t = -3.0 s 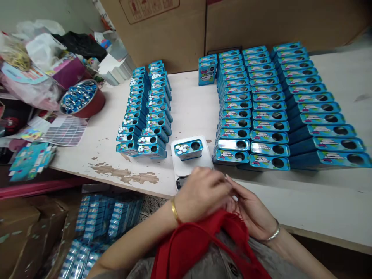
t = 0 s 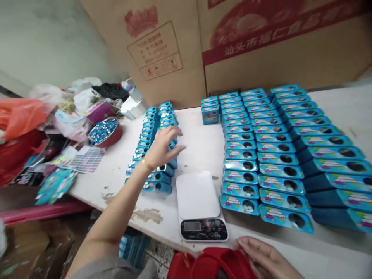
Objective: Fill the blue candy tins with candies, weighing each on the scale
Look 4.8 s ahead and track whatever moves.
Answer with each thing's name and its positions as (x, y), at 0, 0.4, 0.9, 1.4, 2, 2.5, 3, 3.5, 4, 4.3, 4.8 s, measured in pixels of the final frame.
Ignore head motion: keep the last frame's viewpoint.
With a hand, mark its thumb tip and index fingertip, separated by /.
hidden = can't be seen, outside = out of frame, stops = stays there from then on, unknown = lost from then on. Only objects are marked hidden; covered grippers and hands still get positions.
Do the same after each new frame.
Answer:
blue candy tin: (156, 188) (156, 190) (196, 193) (194, 193) (194, 193) (194, 193) (194, 193) (194, 193) (197, 193) (196, 190) (204, 120)
handful of white candies: hidden (240, 263) (248, 276) (247, 273) (217, 212) hidden hidden hidden hidden hidden hidden
left hand: (185, 147)/(184, 137) (159, 198)/(158, 198) (201, 201)/(201, 189) (167, 206)/(167, 199) (176, 211)/(177, 202) (171, 208)/(173, 203) (169, 207)/(171, 201) (186, 214)/(181, 194) (206, 207)/(205, 184) (195, 210)/(191, 188) (201, 121)/(205, 113)
right hand: (238, 244)/(233, 252) (230, 264)/(225, 255) (237, 276)/(233, 270) (232, 275)/(230, 265) (204, 213)/(203, 208) (198, 193)/(191, 184) (223, 229)/(225, 233) (244, 238)/(255, 256) (245, 235)/(253, 252) (244, 234)/(252, 251) unknown

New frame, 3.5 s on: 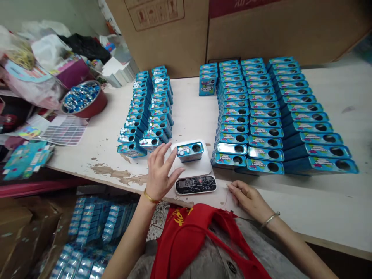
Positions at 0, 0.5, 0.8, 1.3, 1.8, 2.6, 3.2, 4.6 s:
blue candy tin: (189, 151) (194, 149) (194, 145) (201, 87) (207, 88) stops
blue candy tin: (151, 143) (151, 143) (151, 143) (151, 143) (151, 143) (190, 152) stops
left hand: (183, 168)/(180, 149) (202, 159)/(203, 138) (192, 163)/(190, 143) (198, 87)/(203, 78) (191, 95)/(192, 87) (193, 157)/(188, 155) (160, 153)/(159, 148) (194, 156)/(197, 141)

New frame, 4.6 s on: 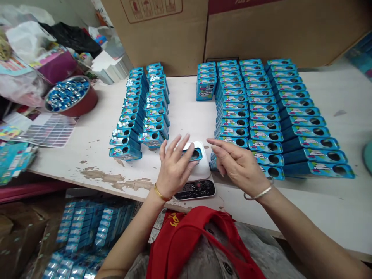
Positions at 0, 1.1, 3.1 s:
blue candy tin: (189, 155) (205, 94) (205, 94)
left hand: (194, 162)/(198, 147) (195, 168)/(191, 142) (167, 126)/(162, 121)
right hand: (214, 147)/(205, 141) (230, 193)/(233, 203) (228, 187)/(227, 196)

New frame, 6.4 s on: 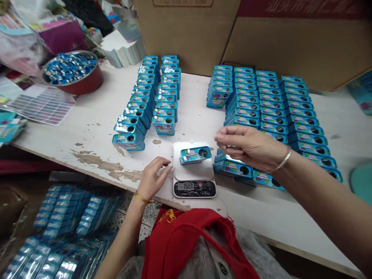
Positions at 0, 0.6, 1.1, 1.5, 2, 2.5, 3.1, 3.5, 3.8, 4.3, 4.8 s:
handful of white candies: hidden (234, 173) (238, 184) (242, 194) (241, 207) hidden hidden hidden hidden hidden hidden
left hand: (171, 167)/(172, 166) (172, 166)/(172, 165) (170, 164)/(171, 164) (169, 161)/(170, 158) (190, 174)/(189, 152) (196, 160)/(197, 144) (167, 161)/(167, 153) (169, 160)/(169, 153) (177, 139)/(180, 132) (203, 108)/(205, 107) (206, 108)/(207, 108)
right hand: (212, 139)/(218, 144) (222, 159)/(217, 161) (200, 147)/(196, 154) (231, 179)/(224, 182) (229, 187)/(227, 198) (222, 182)/(223, 191) (216, 153)/(217, 160) (199, 146)/(197, 148) (221, 139)/(207, 144) unknown

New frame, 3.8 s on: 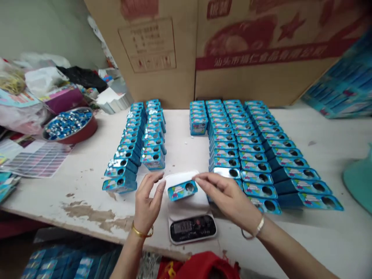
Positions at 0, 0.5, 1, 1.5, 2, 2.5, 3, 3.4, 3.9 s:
blue candy tin: (183, 190) (183, 190) (183, 190) (183, 190) (183, 190) (183, 190) (183, 190) (186, 187) (201, 131)
handful of white candies: hidden hidden hidden (250, 240) (253, 241) (255, 251) (254, 254) (252, 252) (255, 259)
left hand: (165, 180)/(167, 172) (191, 138)/(193, 136) (194, 136)/(195, 136) (250, 222)/(247, 222) (207, 194)/(204, 190) (183, 188)/(181, 173) (189, 191)/(187, 176) (193, 201)/(193, 182) (185, 191)/(182, 174)

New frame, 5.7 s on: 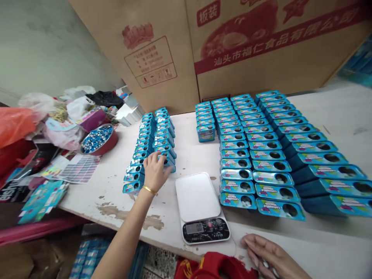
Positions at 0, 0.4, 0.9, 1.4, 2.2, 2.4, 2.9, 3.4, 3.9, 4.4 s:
blue candy tin: (165, 160) (180, 181) (195, 192) (195, 192) (195, 192) (195, 192) (195, 192) (195, 192) (196, 189) (200, 142)
handful of white candies: (268, 267) outside outside (255, 261) (201, 190) (213, 202) (254, 241) hidden hidden hidden
left hand: (173, 165)/(168, 159) (183, 187)/(179, 186) (187, 191)/(181, 179) (169, 206)/(168, 204) (169, 208)/(170, 205) (171, 207)/(171, 204) (169, 208)/(170, 205) (186, 198)/(184, 194) (203, 192)/(198, 189) (202, 146)/(200, 138)
right hand: (247, 241)/(243, 249) (250, 252)/(246, 257) (255, 263)/(251, 253) (245, 260)/(240, 250) (201, 189)/(196, 189) (199, 186)/(194, 188) (241, 237)/(240, 232) (240, 241)/(239, 240) (231, 240)/(229, 243) (238, 228)/(232, 235)

